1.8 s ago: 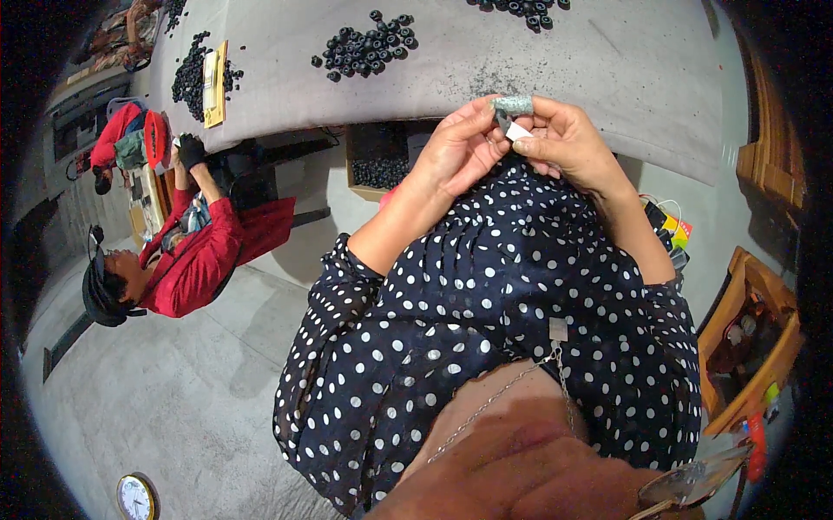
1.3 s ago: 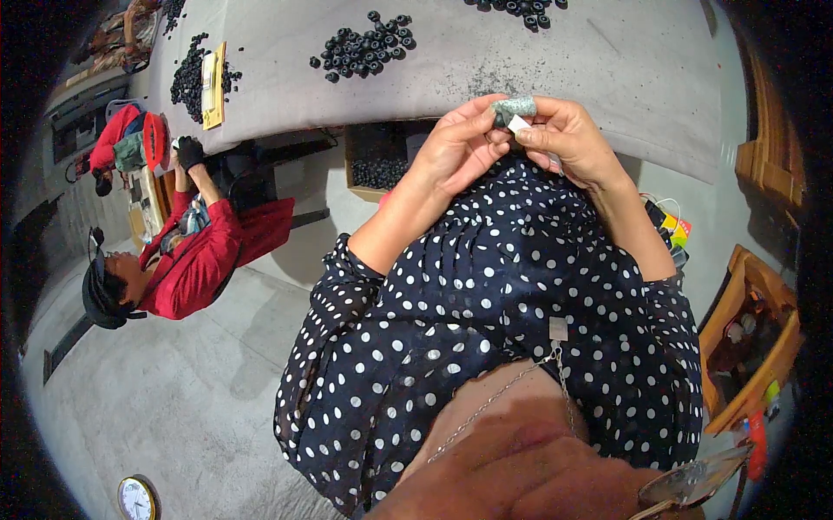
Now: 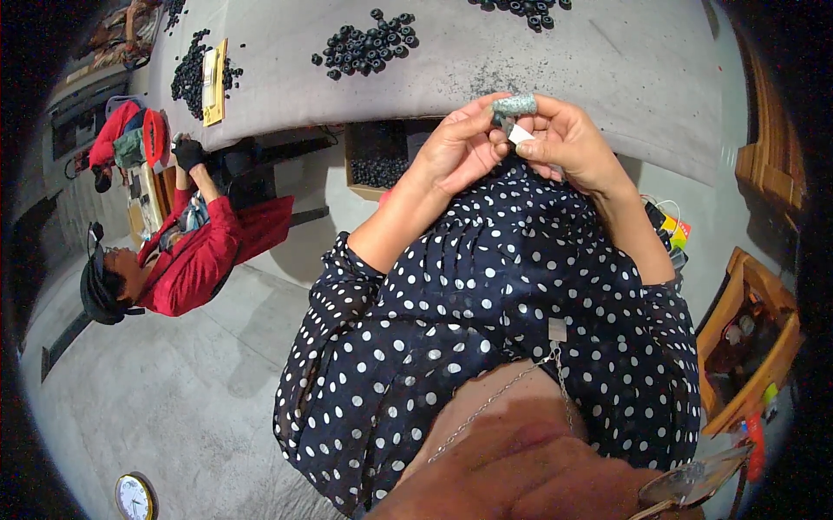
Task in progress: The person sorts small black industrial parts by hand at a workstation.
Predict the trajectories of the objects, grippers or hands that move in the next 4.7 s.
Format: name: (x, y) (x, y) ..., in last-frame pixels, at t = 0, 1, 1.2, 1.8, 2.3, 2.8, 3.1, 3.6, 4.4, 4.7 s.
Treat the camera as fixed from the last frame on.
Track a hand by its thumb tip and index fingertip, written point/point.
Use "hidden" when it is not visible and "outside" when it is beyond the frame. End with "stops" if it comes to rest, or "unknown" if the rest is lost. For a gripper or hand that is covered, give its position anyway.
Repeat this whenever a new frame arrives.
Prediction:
small white-handled trimming knife: (519, 134) (518, 135) (518, 135) (519, 135) (518, 129) (527, 131) (551, 106) (564, 93) (581, 83) (590, 80)
small black rubber ring: (498, 118) (499, 118) (498, 118) (500, 116) (500, 122) (361, 41) hidden hidden hidden hidden
left hand: (484, 109)/(506, 96) (482, 108)/(508, 96) (482, 108)/(508, 96) (486, 106)/(508, 92) (484, 109)/(507, 95) (361, 44)/(359, 38) (487, 34)/(494, 19) (535, 42)/(538, 31) (548, 59)/(551, 45) (540, 55)/(541, 49)
right hand: (519, 139)/(502, 118) (519, 143)/(501, 116) (519, 142)/(500, 117) (518, 145)/(501, 117) (516, 139)/(499, 119) (520, 128)/(507, 105) (547, 105)/(537, 87) (564, 92)/(554, 74) (582, 78)/(576, 64) (589, 73)/(583, 62)

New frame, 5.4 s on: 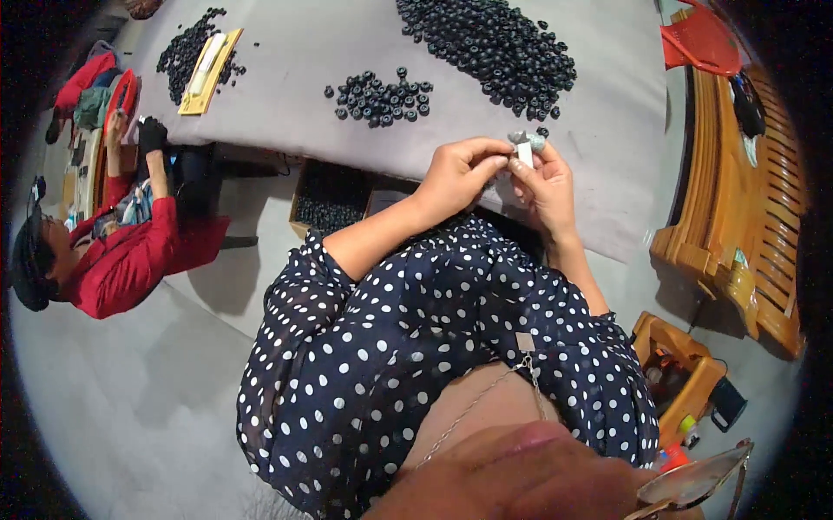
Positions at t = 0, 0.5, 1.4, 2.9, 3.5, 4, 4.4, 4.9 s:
small white-handled trimming knife: (526, 157) (516, 174) (498, 191) (497, 196) (498, 192) stops
small black rubber ring: (512, 153) (482, 156) (486, 177) stops
left hand: (500, 160)/(507, 152) (471, 153)/(482, 146) (476, 170)/(493, 162) (479, 172)/(496, 162) (480, 171)/(497, 162) stops
right hand: (513, 161)/(514, 140) (518, 163)/(509, 154) (496, 198)/(488, 172) (497, 203)/(486, 179) (497, 197)/(487, 178) stops

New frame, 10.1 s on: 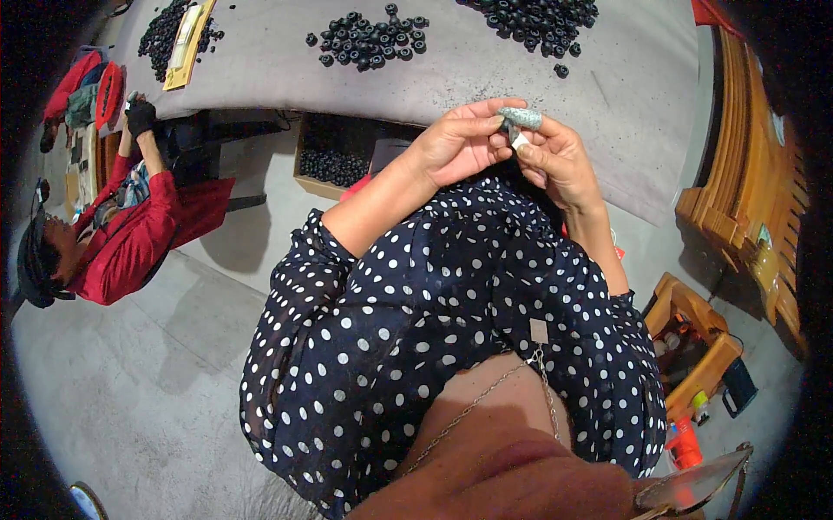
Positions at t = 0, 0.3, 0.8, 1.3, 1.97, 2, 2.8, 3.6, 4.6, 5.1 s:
small white-handled trimming knife: (521, 142) (525, 140) (538, 124) (583, 131) (562, 145) (575, 135) (543, 118) (533, 114) (532, 121) (528, 125)
small black rubber ring: (508, 125) (510, 127) (493, 110) hidden hidden hidden hidden hidden hidden hidden
small black rubber ring: (561, 70) (561, 70) (561, 70) (561, 70) hidden hidden hidden (516, 105) stops
left hand: (495, 118)/(521, 106) (498, 121)/(523, 107) (479, 105)/(495, 87) (481, 56)/(490, 41) (516, 90)/(528, 76) (515, 102)/(528, 85) (268, 451)/(369, 453) (496, 100)/(506, 96) (505, 91)/(519, 80) (501, 94)/(518, 86)
right hand: (521, 144)/(507, 122) (524, 148)/(509, 120) (535, 132)/(523, 110) (580, 125)/(570, 104) (563, 156)/(553, 121) (572, 150)/(564, 117) (536, 123)/(526, 107) (528, 117)/(519, 99) (532, 125)/(523, 95) (528, 131)/(515, 101)

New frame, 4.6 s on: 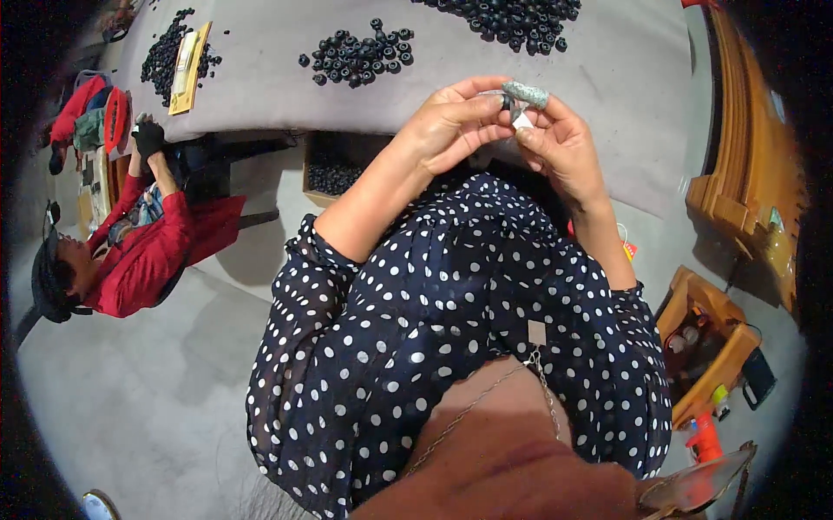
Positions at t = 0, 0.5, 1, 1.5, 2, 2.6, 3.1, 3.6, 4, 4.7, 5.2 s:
small white-handled trimming knife: (522, 122) (518, 127) (516, 122) (514, 131) (518, 131) (516, 138) (518, 141) (515, 140) (515, 143) (514, 144) (520, 141)
small black rubber ring: (505, 101) (501, 107) (499, 111) (501, 108) (503, 119) (502, 117) (502, 118) (500, 121) (499, 122) (500, 124) (417, 79)
left hand: (493, 95)/(507, 83) (489, 99)/(506, 89) (486, 105)/(505, 93) (487, 105)/(506, 92) (489, 112)/(510, 98) (488, 113)/(508, 98) (489, 117)/(511, 100) (486, 119)/(508, 100) (485, 120)/(507, 103) (487, 120)/(509, 101) (420, 85)/(423, 66)
right hand: (521, 127)/(511, 97) (518, 133)/(505, 104) (515, 128)/(501, 108) (514, 134)/(502, 109) (515, 135)/(502, 112) (516, 139)/(501, 115) (518, 143)/(505, 121) (514, 145)/(502, 120) (514, 147)/(500, 120) (514, 149)/(502, 122) (519, 145)/(506, 127)

